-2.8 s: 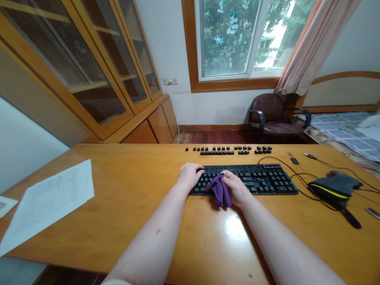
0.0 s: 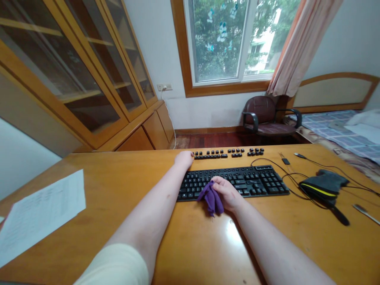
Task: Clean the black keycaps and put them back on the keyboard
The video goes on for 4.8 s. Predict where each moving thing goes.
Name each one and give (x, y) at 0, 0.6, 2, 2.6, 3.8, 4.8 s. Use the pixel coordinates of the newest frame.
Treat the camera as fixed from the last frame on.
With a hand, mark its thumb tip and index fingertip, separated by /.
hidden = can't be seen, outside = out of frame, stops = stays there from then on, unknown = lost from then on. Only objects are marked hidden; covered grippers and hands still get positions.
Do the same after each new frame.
purple cloth: (211, 198) (213, 195) (229, 196) (231, 196) (226, 192) (230, 192)
black keycap: (195, 158) (195, 157) hidden hidden (228, 180) hidden
left hand: (193, 159)/(193, 156) (199, 160)/(197, 157) (225, 186)/(230, 183) (225, 184)/(228, 176) (222, 179)/(226, 180) (226, 183)/(228, 181)
right hand: (213, 186)/(212, 184) (215, 183)/(214, 180) (230, 183)/(227, 177) (229, 185)/(228, 179) stops

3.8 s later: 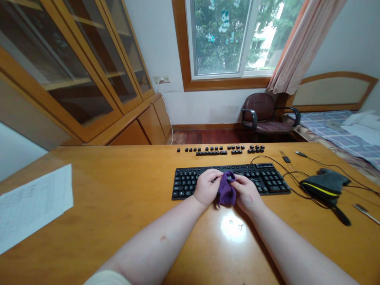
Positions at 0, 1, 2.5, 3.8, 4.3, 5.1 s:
left hand: (222, 176)/(227, 177) (227, 181)/(229, 179) (230, 185)/(233, 177) (199, 174)/(201, 172) stops

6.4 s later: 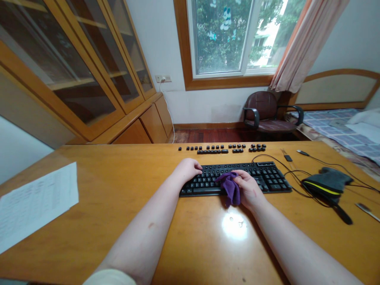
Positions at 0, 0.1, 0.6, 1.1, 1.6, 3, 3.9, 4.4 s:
purple cloth: (230, 188) (230, 188) (230, 189) (230, 188) (232, 186) (227, 196) (230, 194) (229, 192)
black keycap: (199, 152) (199, 152) (199, 152) (200, 151) (216, 162) hidden hidden (223, 178)
left hand: (201, 173)/(202, 170) (201, 173)/(202, 171) (195, 159)/(195, 158) (199, 155)/(200, 150) (216, 165)/(214, 161) (223, 185)/(226, 178) (224, 186)/(227, 177) (220, 182)/(220, 176)
right hand: (234, 177)/(233, 172) (234, 177)/(233, 172) (234, 178)/(234, 173) (234, 178)/(234, 173) (237, 173)/(235, 167) (226, 189)/(226, 183) (230, 180)/(228, 177) (233, 180)/(232, 178)

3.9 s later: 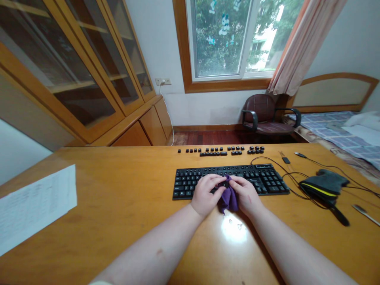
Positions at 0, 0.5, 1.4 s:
left hand: (223, 188)/(226, 179) (219, 184)/(219, 178) (221, 187)/(221, 186)

